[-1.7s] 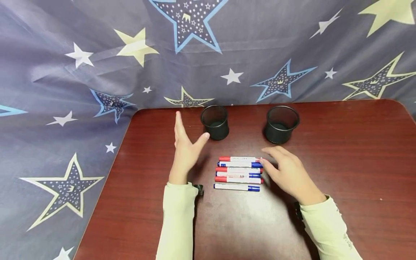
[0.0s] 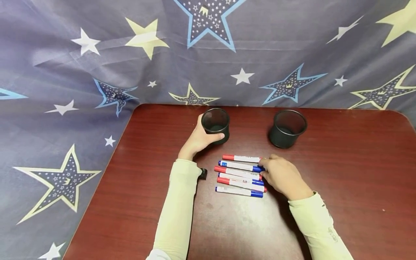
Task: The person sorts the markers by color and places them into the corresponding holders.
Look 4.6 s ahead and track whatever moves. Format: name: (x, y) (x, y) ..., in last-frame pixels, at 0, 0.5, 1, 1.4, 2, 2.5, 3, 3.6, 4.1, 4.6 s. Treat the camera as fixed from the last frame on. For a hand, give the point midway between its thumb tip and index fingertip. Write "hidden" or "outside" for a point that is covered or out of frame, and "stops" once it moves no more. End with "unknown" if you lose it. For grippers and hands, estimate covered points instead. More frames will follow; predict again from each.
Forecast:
white marker with blue cap: (241, 167) (245, 168) (252, 167) (262, 163) (244, 140) (227, 114) (215, 106) (198, 113) (195, 120) (199, 125)
right hand: (255, 171) (258, 169) (262, 166) (263, 153) (246, 127) (230, 99) (215, 92) (197, 101) (191, 110) (197, 118)

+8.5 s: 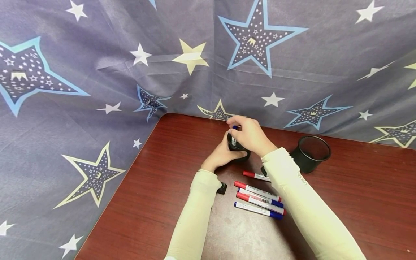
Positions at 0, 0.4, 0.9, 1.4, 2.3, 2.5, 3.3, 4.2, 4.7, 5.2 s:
right hand: (223, 126) (222, 126) (223, 126) (220, 136) (224, 136) (227, 131) (232, 126) (248, 140) (270, 188) (275, 201)

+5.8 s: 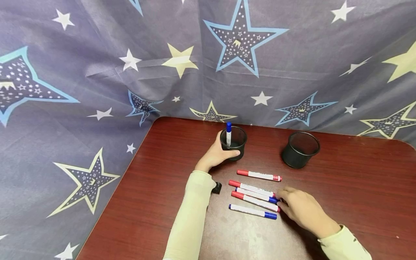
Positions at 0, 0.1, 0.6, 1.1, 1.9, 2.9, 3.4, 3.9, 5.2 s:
white marker with blue cap: (257, 196) (259, 196) (268, 195) (303, 182) (268, 141) (244, 128) (240, 135) (239, 137) (230, 143)
right hand: (271, 201) (273, 201) (281, 198) (296, 172) (264, 129) (240, 118) (235, 125) stops

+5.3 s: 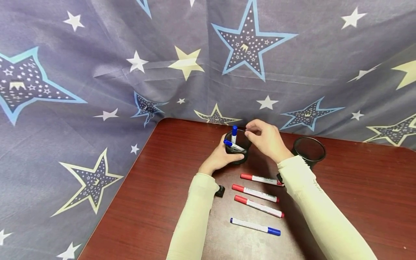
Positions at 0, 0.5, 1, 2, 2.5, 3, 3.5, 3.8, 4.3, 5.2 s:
white marker with blue cap: (255, 227) (255, 227) (255, 227) (255, 226) (275, 185) (251, 139) (240, 143) stops
right hand: (241, 130) (248, 141) (260, 198) (270, 225) (272, 177) (248, 131) (234, 137) (231, 141) (232, 141) (233, 138)

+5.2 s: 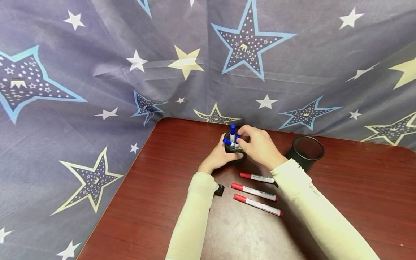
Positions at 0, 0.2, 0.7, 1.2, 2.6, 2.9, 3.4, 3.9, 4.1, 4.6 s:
left hand: (231, 143) (231, 143) (232, 143) (231, 143) (229, 143) (220, 151) (228, 186) (227, 189) (227, 189) (231, 181)
right hand: (233, 137) (234, 136) (246, 136) (298, 140) (294, 153) stops

